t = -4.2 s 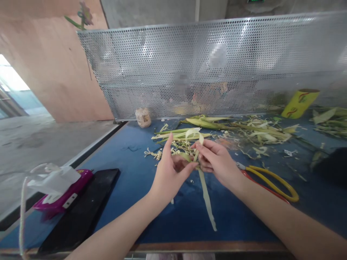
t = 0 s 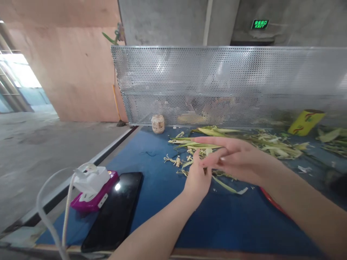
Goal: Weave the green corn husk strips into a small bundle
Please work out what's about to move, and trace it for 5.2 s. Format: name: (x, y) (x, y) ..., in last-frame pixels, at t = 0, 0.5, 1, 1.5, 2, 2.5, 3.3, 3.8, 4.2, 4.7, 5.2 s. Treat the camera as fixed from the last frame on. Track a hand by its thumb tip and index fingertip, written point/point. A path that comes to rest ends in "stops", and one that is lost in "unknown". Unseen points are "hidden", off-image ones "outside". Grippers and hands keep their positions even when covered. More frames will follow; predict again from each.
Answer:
green corn husk strip bundle: (207, 156) (208, 157) (209, 158) (206, 158) (207, 158) (207, 156) (214, 159) (220, 163) (227, 166) (218, 164) (210, 160)
right hand: (219, 160)/(198, 141) (268, 183)/(224, 147) (231, 159)/(214, 140) (265, 187)/(242, 166) (261, 172)/(245, 154) (230, 144)/(223, 144) (227, 161)/(221, 156) (226, 161)/(222, 166) (225, 162)/(228, 168) (224, 163)/(219, 169) (226, 170)/(224, 180)

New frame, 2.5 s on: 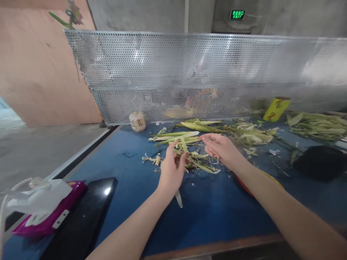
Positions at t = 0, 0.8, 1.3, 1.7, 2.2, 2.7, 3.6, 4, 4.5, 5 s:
green corn husk strip bundle: (183, 152) (190, 155) (194, 158) (200, 161) (193, 159) (185, 156) (186, 156) (186, 157) (193, 157) (198, 160)
left hand: (186, 153)/(178, 141) (192, 154)/(178, 140) (200, 164)/(182, 140) (203, 164)/(187, 144) (200, 164)/(182, 143) (195, 159)/(178, 142) (195, 160)/(175, 143) (196, 159)/(176, 142) (194, 155)/(174, 139) (206, 163)/(178, 142)
right hand: (204, 137)/(198, 138) (202, 155)/(196, 151) (199, 156)/(197, 161) (198, 157)/(202, 163) (197, 158)/(194, 164) (201, 164)/(200, 174) (187, 182)/(190, 184) (193, 178)/(200, 190) (202, 153)/(201, 160) (199, 157)/(192, 159)

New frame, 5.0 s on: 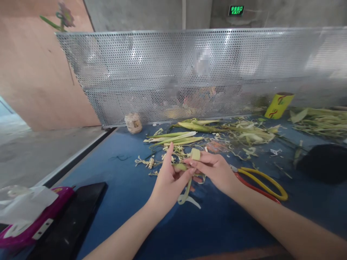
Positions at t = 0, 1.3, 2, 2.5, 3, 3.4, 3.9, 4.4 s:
green corn husk strip bundle: (190, 164) (186, 162) (180, 159) (177, 158) (177, 158) (180, 159) (179, 159) (172, 158)
left hand: (197, 168)/(171, 145) (185, 161)/(158, 140) (185, 162)/(167, 143) (184, 162)/(165, 142) (182, 161)/(163, 140) (186, 163)/(168, 141) (185, 162)/(167, 142) (180, 162)/(161, 141)
right hand: (190, 161)/(184, 163) (186, 168)/(191, 173) (192, 168)/(190, 160) (189, 173)/(188, 178) (192, 159)/(195, 163) (193, 155)/(198, 160) (192, 156)/(195, 160) (190, 177)/(188, 179)

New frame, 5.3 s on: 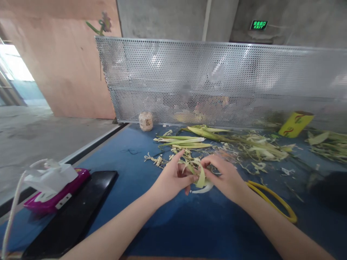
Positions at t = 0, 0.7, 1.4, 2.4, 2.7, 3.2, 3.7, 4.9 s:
green corn husk strip bundle: (196, 171) (192, 172) (194, 170) (188, 171) (191, 169) (194, 166) (197, 167) (190, 170)
left hand: (199, 177)/(185, 149) (198, 174)/(181, 152) (195, 169)/(181, 153) (196, 168)/(183, 152) (198, 171)/(184, 153) (200, 173)/(189, 151) (201, 175)/(187, 147) (201, 181)/(180, 148)
right hand: (205, 166)/(202, 169) (194, 187)/(191, 191) (200, 180)/(195, 186) (199, 178)/(195, 182) (199, 178)/(199, 184) (198, 166)/(200, 166) (198, 165)/(197, 164) (206, 171)/(195, 180)

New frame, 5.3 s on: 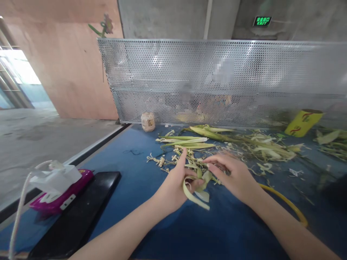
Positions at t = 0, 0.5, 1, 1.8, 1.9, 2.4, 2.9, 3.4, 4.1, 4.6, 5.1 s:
green corn husk strip bundle: (201, 181) (205, 178) (204, 183) (196, 184) (196, 183) (195, 178) (194, 177) (192, 180) (193, 181) (195, 181) (198, 176)
left hand: (207, 181)/(186, 148) (209, 186)/(177, 150) (209, 184)/(181, 158) (201, 176)/(182, 158) (200, 176)/(182, 159) (199, 172)/(184, 159) (197, 169)/(183, 157) (195, 174)/(191, 157) (196, 177)/(196, 161) (205, 176)/(203, 165) (202, 169)/(198, 162)
right hand: (207, 166)/(202, 167) (208, 164)/(204, 164) (221, 164)/(207, 163) (204, 182)/(204, 186) (204, 182)/(203, 185) (202, 179)/(201, 180) (204, 176)/(199, 172) (200, 181)/(193, 177) (199, 180)/(191, 174) (202, 179)/(195, 175) (205, 174)/(203, 173)

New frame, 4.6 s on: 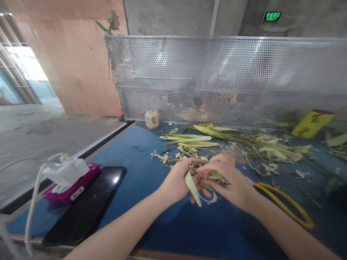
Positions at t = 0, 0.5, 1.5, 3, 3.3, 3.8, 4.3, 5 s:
green corn husk strip bundle: (200, 178) (203, 173) (196, 162) (197, 159) (192, 156) (199, 160) (196, 159) (199, 161)
left hand: (211, 173)/(207, 163) (207, 167)/(203, 160) (195, 158)/(195, 156) (205, 166)/(193, 146) (201, 158)/(191, 143) (204, 161)/(197, 148) (200, 157)/(194, 149) (205, 160)/(198, 149)
right hand: (207, 176)/(200, 172) (209, 171)/(208, 170) (205, 180)/(205, 181) (208, 177)/(212, 186) (209, 185)/(215, 193) (204, 173)/(205, 163) (210, 176)/(202, 170) (212, 172)/(210, 172)

